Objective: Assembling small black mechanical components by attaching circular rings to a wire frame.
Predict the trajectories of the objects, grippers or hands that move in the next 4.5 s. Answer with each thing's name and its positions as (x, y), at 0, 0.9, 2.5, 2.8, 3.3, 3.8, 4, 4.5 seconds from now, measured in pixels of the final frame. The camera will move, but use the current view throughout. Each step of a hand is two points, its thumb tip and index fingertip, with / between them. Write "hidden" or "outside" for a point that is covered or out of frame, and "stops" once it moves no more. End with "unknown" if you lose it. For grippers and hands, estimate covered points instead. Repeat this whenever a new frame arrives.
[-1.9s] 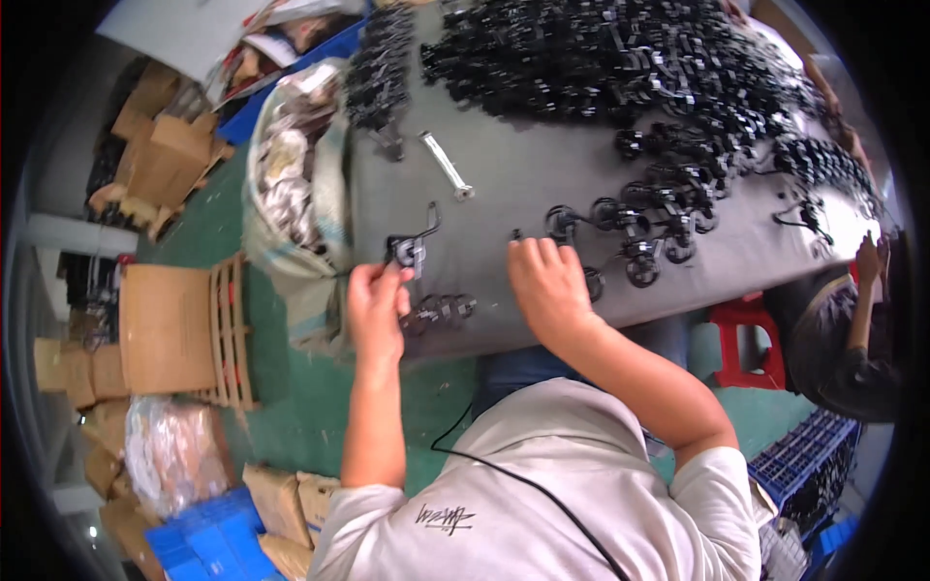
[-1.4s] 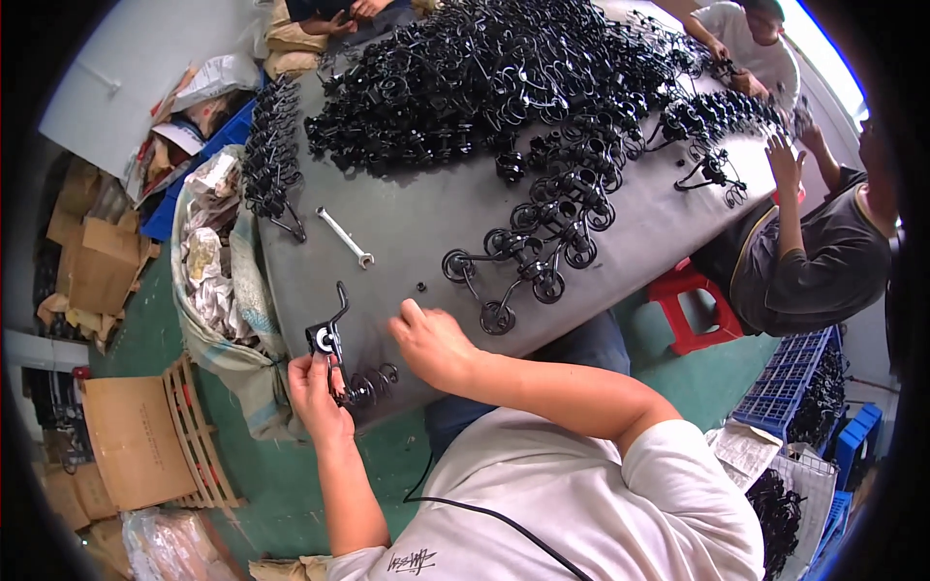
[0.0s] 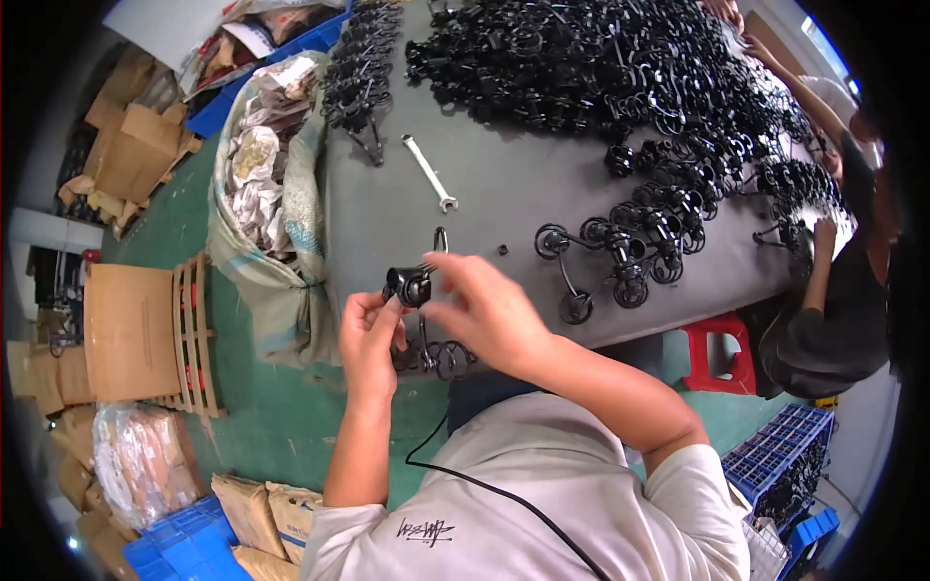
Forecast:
small black nut: (503, 250) (445, 284) hidden hidden hidden hidden hidden hidden
left hand: (394, 298)/(388, 298) (413, 291)/(400, 294) (402, 297)/(390, 300) (400, 301)/(387, 304) (401, 304)/(387, 307) (406, 307)/(391, 309) (410, 309)/(395, 310) (396, 307)/(385, 306)
right hand: (445, 301)/(443, 268) (456, 296)/(455, 279) (438, 304)/(449, 291) (437, 298)/(446, 295) (442, 301)/(451, 289) (440, 312)/(458, 301) (441, 305)/(464, 304) (436, 302)/(453, 312)

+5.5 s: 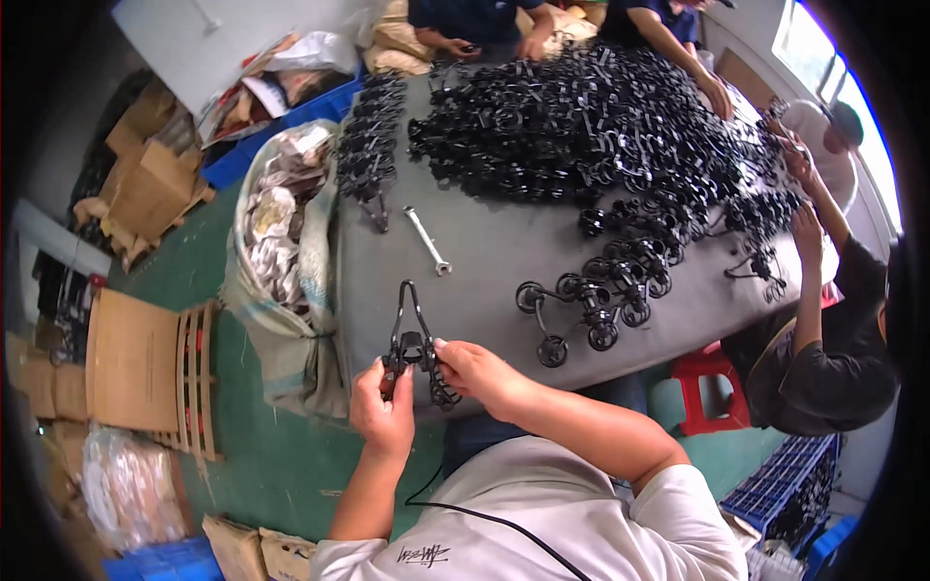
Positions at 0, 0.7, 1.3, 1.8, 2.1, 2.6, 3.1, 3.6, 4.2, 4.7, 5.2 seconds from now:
silver wrench: (426, 240) (435, 239) (479, 332) (457, 345) (430, 278) (453, 242) stops
black wire spring frame with clamp: (414, 356) (417, 335) (418, 337) (417, 337) (424, 333) (415, 346) (536, 330) (531, 334) (545, 344) (517, 384) (422, 374)
row of nested black spring frames: (632, 261) (632, 261) (632, 261) (632, 261) (632, 261) (632, 261) (632, 261) (609, 259) (628, 263) (603, 280) (429, 238)
left hand: (406, 368)/(381, 360) (405, 336)/(382, 324) (404, 332)/(377, 328) (407, 338)/(382, 332) (410, 335)/(387, 329) (401, 341)/(385, 326) (534, 319)/(531, 289) (524, 321)/(544, 269) (562, 313)/(571, 274) (519, 356)/(530, 315) (408, 365)/(392, 318)
right hand: (438, 339)/(443, 368) (449, 251)/(451, 230) (449, 328)/(451, 318) (435, 335)/(434, 324) (428, 284)/(435, 297) (588, 200)/(595, 171) (697, 298)/(705, 279) (683, 202)/(692, 202) (691, 201)/(687, 200) (684, 198)/(690, 188) (460, 117)/(465, 103)

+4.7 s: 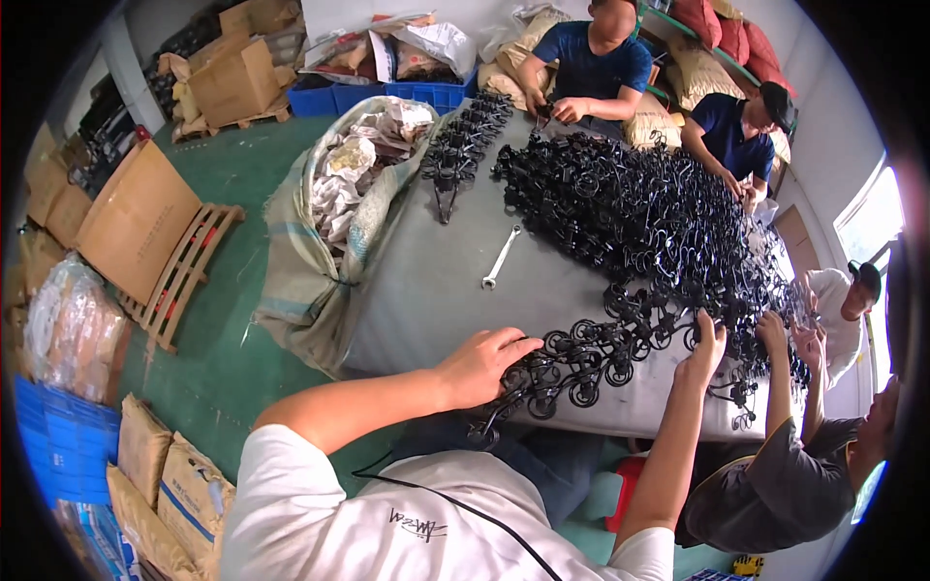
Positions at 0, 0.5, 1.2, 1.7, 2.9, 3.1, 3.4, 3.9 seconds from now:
silver wrench: (501, 257) (501, 257) (501, 257) (501, 257) (501, 257) (515, 244) (524, 267) (600, 331)
black wire spring frame with clamp: (501, 399) (429, 358) (448, 344) (444, 350) (424, 337) (416, 331) (409, 330) (396, 326)
row of nested black spring frames: (607, 346) (489, 245) (478, 233) (490, 239) (478, 235) (479, 234) (471, 228) (475, 220)
left hand: (513, 377)/(539, 345) (415, 342)/(425, 294) (433, 318)/(437, 265) (426, 322)/(443, 269) (424, 316)/(427, 263) (419, 312)/(422, 263) (418, 313)/(415, 266) (403, 310)/(405, 263)
right hand: (699, 311)/(707, 305) (557, 164)/(564, 156) (524, 144)/(532, 161) (537, 161)/(548, 174) (524, 259)/(518, 249) (509, 271)/(495, 259) (525, 295)/(515, 281) (587, 360)/(587, 347)

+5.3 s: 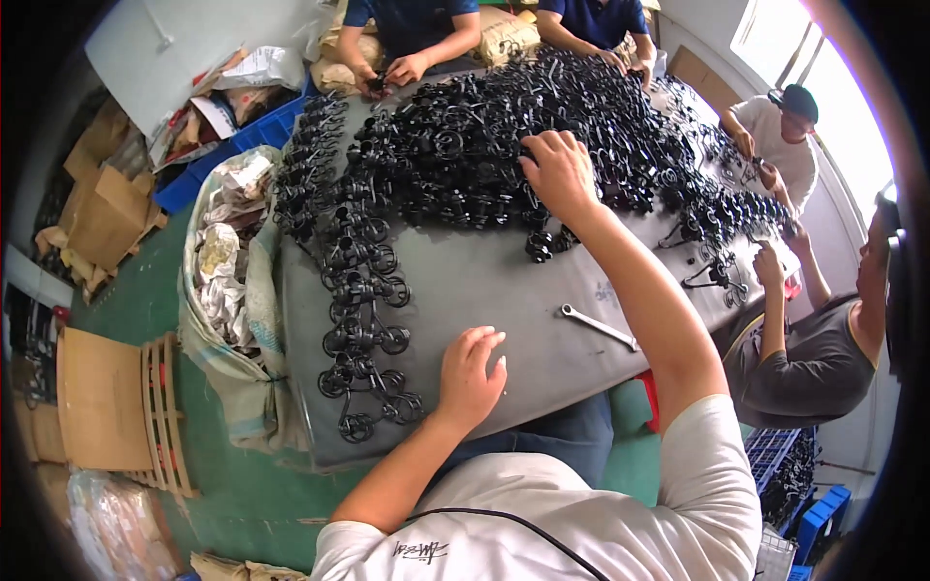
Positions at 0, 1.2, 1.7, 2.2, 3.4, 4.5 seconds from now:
silver wrench: (600, 327) (600, 327) (593, 321) (626, 303) stops
black wire spring frame: hidden (621, 257) (498, 317) (495, 300) (492, 285) (492, 285)
black metal clamp: (539, 247) (539, 247) (539, 247) (541, 246) (552, 359) (568, 337)
left hand: (501, 363)/(501, 339) (508, 359)/(494, 319) (496, 315)/(462, 288) (511, 320)/(476, 282) (538, 361)/(542, 335) (551, 341)/(558, 316)
right hand: (528, 159)/(530, 141) (621, 229)/(619, 228) (591, 318)/(595, 301) (530, 259)/(530, 232) (563, 363)/(568, 358) (578, 343)/(580, 333)

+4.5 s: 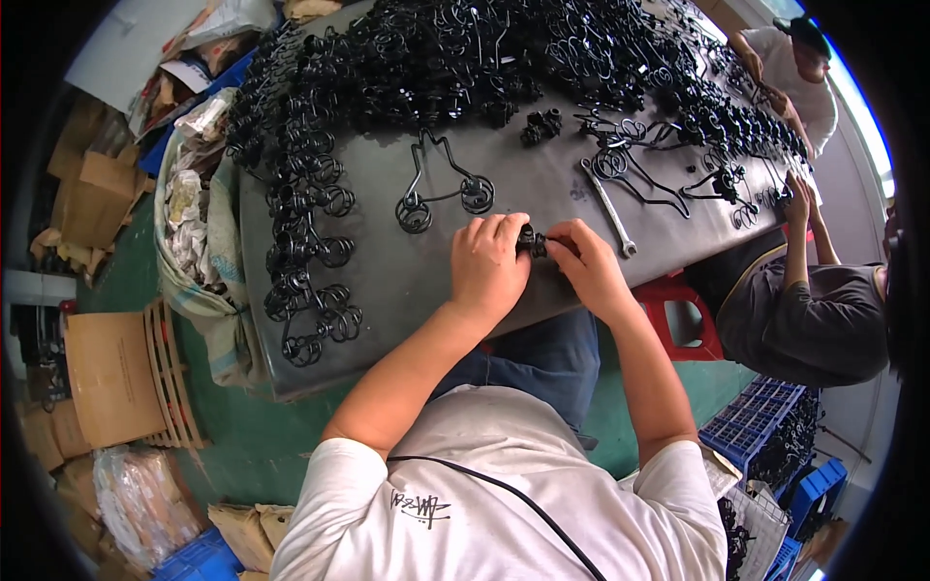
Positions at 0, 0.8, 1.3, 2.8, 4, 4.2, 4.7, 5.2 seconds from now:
black wire spring frame: (440, 183) (440, 183) (440, 183) (483, 252) stops
black metal clamp: (530, 241) (540, 229) (549, 233) (480, 222) (465, 225) (461, 225) (464, 221) (462, 215)
small black nut: (548, 244) (558, 231) hidden (585, 209) stops
left hand: (518, 247)/(525, 219) (528, 239)/(533, 210) (531, 244)/(535, 211) (465, 253)/(441, 207) (478, 243)/(453, 224) (476, 245)/(449, 221) (462, 241)/(448, 222) (455, 232)/(444, 206)
right hand: (553, 251)/(554, 240) (565, 234)/(566, 222) (561, 251)/(552, 215) (514, 232)/(493, 199) (493, 229)/(473, 201) (489, 225)/(469, 199) (488, 222)/(470, 196) (479, 215)/(469, 193)

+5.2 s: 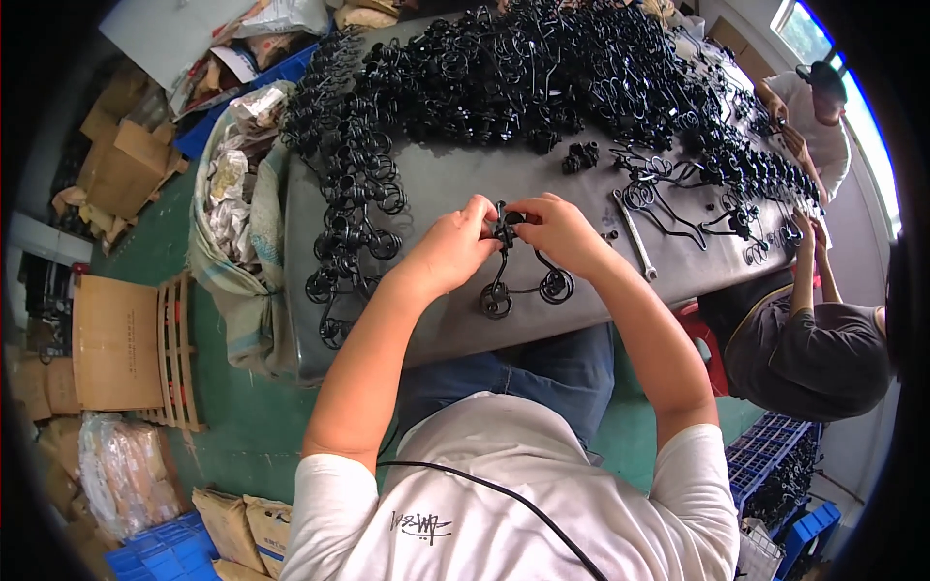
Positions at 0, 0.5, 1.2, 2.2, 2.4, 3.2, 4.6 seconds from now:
black wire spring frame: (519, 261) (515, 266) (515, 267) (519, 269) (517, 267) (499, 254) (525, 270)
black ring washer: hidden hidden (591, 237) hidden hidden (599, 256) (571, 263)
left hand: (496, 242)/(487, 218) (505, 258)/(499, 218) (507, 259)/(506, 224) (510, 260)/(505, 225) (506, 254)/(501, 213) (487, 238)/(469, 237) (504, 250)/(490, 245)
right hand: (519, 230)/(510, 209) (535, 235)/(514, 210) (589, 240)/(594, 228) (515, 231)/(524, 229) (519, 233)/(527, 227) (489, 227)/(512, 194) (569, 269)/(571, 248)

